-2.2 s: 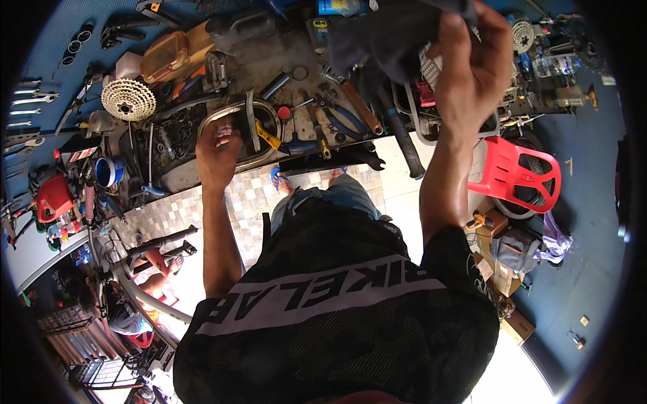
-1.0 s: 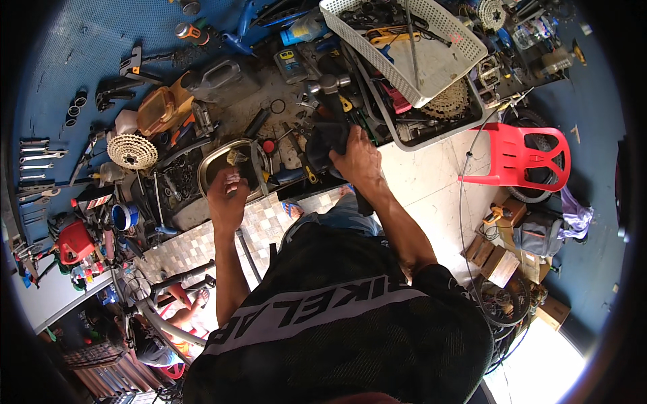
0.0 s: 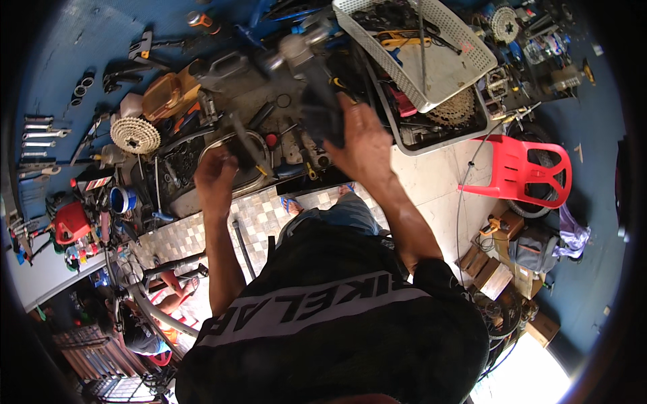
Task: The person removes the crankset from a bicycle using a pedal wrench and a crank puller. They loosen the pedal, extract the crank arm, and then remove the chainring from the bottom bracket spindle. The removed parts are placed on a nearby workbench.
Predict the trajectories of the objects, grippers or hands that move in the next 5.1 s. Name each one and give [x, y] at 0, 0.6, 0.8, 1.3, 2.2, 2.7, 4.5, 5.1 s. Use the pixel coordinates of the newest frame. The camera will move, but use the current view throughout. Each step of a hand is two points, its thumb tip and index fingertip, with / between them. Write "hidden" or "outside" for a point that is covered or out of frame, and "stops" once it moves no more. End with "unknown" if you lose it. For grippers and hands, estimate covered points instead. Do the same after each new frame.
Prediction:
dark cloth rag: [321, 113] [337, 122] [342, 116] [313, 142] [269, 228] stops
black-handled hammer: [315, 89] [341, 105] [347, 98] [313, 212] stops
left hand: [232, 158]/[229, 150] [304, 87]/[295, 87] [316, 81]/[304, 80] [291, 146]/[282, 135] [247, 230]/[242, 228] [234, 238]/[240, 215] [237, 262]/[249, 238] [239, 251]/[247, 233]
right hand: [328, 143]/[345, 97] [351, 146]/[364, 112] [352, 138]/[368, 104] [348, 150]/[353, 109] [296, 225]/[294, 192] [287, 239]/[289, 205] [317, 230]/[319, 203] [313, 227]/[316, 203]

